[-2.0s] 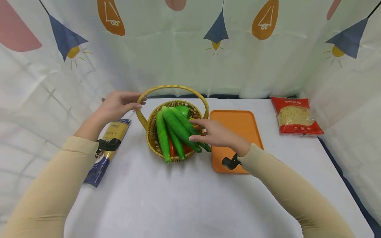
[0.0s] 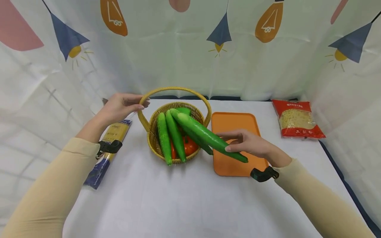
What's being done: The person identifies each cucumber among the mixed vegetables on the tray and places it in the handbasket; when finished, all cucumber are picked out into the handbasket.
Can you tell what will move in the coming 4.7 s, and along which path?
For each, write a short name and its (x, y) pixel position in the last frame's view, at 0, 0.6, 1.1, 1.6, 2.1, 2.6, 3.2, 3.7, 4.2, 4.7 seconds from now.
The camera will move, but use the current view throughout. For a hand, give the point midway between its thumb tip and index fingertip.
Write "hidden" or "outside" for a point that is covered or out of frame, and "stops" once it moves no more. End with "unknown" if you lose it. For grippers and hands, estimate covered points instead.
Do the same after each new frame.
green cucumber: (211, 138) (241, 147) (231, 140) (219, 137) stops
right hand: (215, 143) (247, 151) (230, 145) (215, 143) (215, 142) (217, 142) (215, 143) (222, 133) (199, 130) (188, 134)

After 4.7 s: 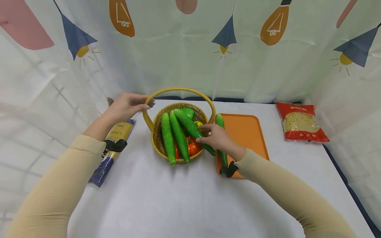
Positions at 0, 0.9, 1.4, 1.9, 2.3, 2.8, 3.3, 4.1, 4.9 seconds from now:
green cucumber: (195, 132) (197, 132) (227, 146) (251, 149) (243, 142) (233, 140) (230, 140) (230, 141) (234, 140)
right hand: (192, 134) (198, 136) (232, 153) (253, 155) (242, 145) (230, 144) (228, 145) (228, 146) (232, 146)

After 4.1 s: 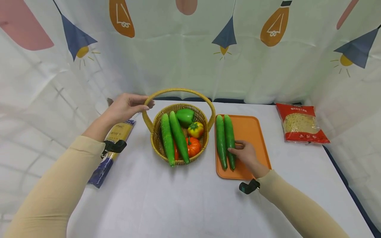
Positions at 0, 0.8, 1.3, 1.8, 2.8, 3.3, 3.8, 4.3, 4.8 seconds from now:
green cucumber: (179, 137) (179, 137) (179, 137) (179, 137) (178, 137) (183, 134) (199, 134) (234, 160) (260, 146)
right hand: (228, 146) (231, 147) (235, 141) (192, 134) (172, 141) (180, 137) (199, 138) (238, 167) (260, 152)

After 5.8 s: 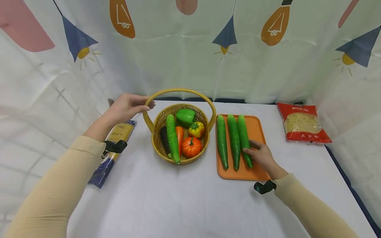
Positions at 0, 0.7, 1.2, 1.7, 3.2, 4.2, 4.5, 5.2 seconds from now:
bumpy light green cucumber: (173, 139) (173, 139) (173, 139) (173, 139) (172, 139) (174, 138) (175, 136) (213, 145)
right hand: (242, 146) (240, 145) (238, 145) (240, 144) (168, 139) (169, 140) (171, 138) (218, 155)

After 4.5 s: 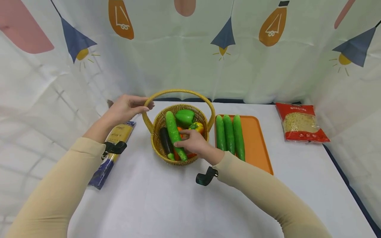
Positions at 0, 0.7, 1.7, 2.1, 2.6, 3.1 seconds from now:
bumpy light green cucumber: (174, 136) (212, 146) (262, 145) (254, 140) (249, 141) (248, 141)
right hand: (170, 138) (217, 155) (265, 151) (253, 144) (248, 145) (247, 145)

